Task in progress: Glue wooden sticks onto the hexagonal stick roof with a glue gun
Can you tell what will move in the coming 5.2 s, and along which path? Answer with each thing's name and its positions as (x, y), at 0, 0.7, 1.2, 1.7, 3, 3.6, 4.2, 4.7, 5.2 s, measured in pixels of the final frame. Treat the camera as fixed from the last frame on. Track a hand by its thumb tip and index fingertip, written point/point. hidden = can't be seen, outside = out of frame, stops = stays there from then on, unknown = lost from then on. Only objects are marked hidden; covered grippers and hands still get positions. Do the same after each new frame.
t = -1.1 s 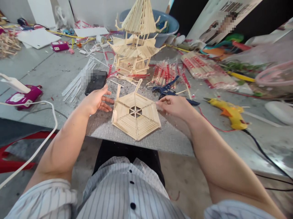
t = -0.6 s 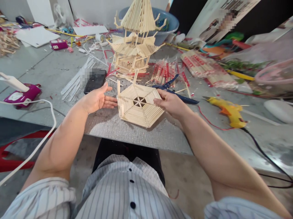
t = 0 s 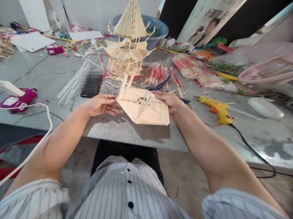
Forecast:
hexagonal stick roof: (144, 105) (127, 105) (130, 101) (130, 101) (131, 102) (131, 102) (131, 102) (128, 99) (128, 99)
left hand: (114, 102)/(121, 98) (94, 79)/(108, 86) (86, 76)/(101, 82) (108, 88)/(106, 79) (100, 94)/(109, 78) (99, 94)/(108, 79) (99, 93)/(107, 76) (103, 91)/(103, 77) (150, 111)/(148, 112)
right hand: (153, 97)/(148, 93) (144, 104)/(144, 105) (147, 103)/(149, 106) (144, 104)/(146, 101) (146, 105)/(146, 102) (146, 105)/(146, 101) (146, 105)/(146, 101) (158, 92)/(159, 96) (190, 75)/(194, 65)

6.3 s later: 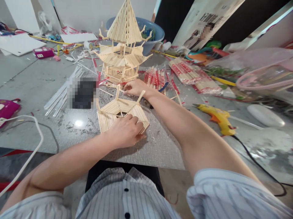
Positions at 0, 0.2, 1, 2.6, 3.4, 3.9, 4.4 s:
yellow glue gun: (219, 117) (219, 117) hidden (217, 114) (242, 97) (192, 95) (175, 110)
pair of wooden sticks: hidden hidden (168, 67) (144, 109) (139, 101) (135, 100) (135, 98)
left hand: (143, 136)/(138, 129) (142, 137)/(139, 129) (145, 124)/(144, 113) (139, 115)/(134, 119) (136, 110)/(135, 116) (134, 107)/(132, 110) (130, 107)/(130, 108)
right hand: (124, 94)/(124, 91) (128, 93)/(127, 92) (169, 81)/(168, 81) (211, 116)/(220, 115) (229, 113)/(229, 108) (179, 104)/(179, 98) (159, 115)/(162, 113)

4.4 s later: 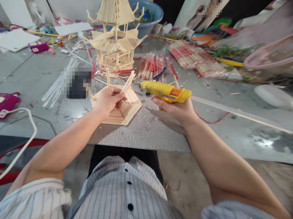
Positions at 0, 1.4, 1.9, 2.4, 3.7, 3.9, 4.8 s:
yellow glue gun: (167, 92) (157, 100) (157, 99) hidden (165, 94) (165, 94) (160, 98)
right hand: (151, 100)/(155, 98) (145, 106)/(152, 106) (146, 106)/(152, 104) unknown

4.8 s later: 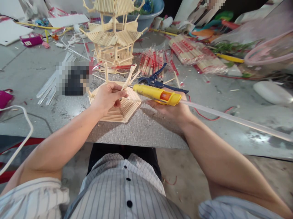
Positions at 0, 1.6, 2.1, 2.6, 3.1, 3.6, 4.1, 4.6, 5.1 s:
yellow glue gun: (159, 95) (224, 69) (223, 76) (220, 84) (217, 94) stops
pair of wooden sticks: (130, 78) (136, 81) (134, 80) (135, 80) (141, 86) (143, 94) stops
left hand: (126, 92)/(123, 92) (129, 95)/(127, 96) (129, 93)/(127, 94) (129, 94)/(127, 95) (131, 98)/(130, 99) (134, 103)/(134, 106) (134, 104)/(134, 107) (134, 105)/(134, 107) (132, 101)/(134, 95)
right hand: (146, 102)/(150, 98) (210, 73)/(218, 73) unknown

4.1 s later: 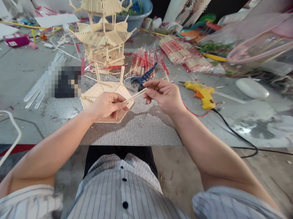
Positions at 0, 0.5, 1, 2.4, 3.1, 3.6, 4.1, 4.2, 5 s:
left hand: (127, 105)/(127, 107) (127, 105)/(127, 107) (125, 102)/(127, 95) (124, 99)/(126, 97) (124, 99)/(126, 95) (124, 98)/(124, 96) stops

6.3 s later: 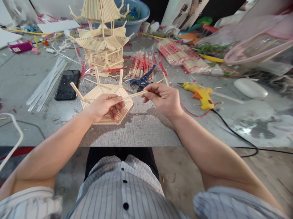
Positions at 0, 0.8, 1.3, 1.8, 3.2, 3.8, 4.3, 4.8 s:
pair of wooden sticks: (135, 95) (137, 94) (141, 101) (142, 101) (131, 96) stops
left hand: (124, 98)/(122, 107) (123, 98)/(122, 107) (126, 103)/(123, 111) (128, 102)/(124, 111) (119, 95)/(118, 104) (122, 97)/(122, 100) (122, 96)/(121, 101) (124, 100)/(126, 99)
right hand: (142, 93)/(142, 92) (148, 84)/(147, 81) (122, 76)/(119, 76) (112, 79)/(111, 78) (143, 95)/(140, 98) (138, 95)/(140, 95) (134, 97)/(137, 88) (135, 97)/(138, 88)

